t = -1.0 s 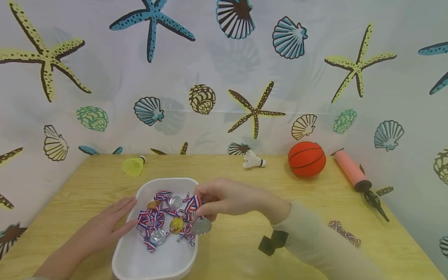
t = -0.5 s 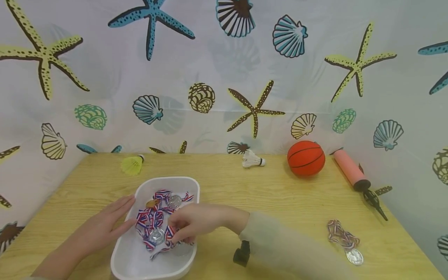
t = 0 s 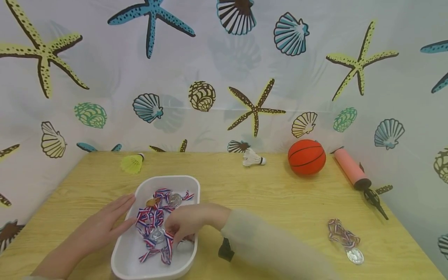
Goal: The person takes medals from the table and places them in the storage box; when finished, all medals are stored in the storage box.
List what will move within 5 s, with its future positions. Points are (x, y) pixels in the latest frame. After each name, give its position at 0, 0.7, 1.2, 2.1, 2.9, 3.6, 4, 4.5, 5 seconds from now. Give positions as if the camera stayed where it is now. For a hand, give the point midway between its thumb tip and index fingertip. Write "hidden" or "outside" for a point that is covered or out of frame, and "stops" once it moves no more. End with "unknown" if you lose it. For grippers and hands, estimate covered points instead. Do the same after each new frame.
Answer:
silver medal with striped ribbon: (347, 242) (347, 242) (347, 242) (347, 242) (348, 242) (345, 234) (341, 208) (319, 179) (275, 180)
right hand: (169, 229) (168, 221) (179, 206) (288, 191) (325, 230) (326, 223) (321, 203) (304, 178) (263, 176)

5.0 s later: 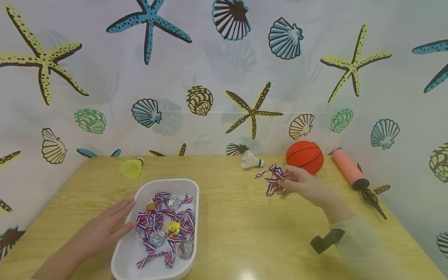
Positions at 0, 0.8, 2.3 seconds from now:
silver medal with striped ribbon: (272, 181) (181, 212) (155, 265)
right hand: (261, 178) (183, 209) (150, 227)

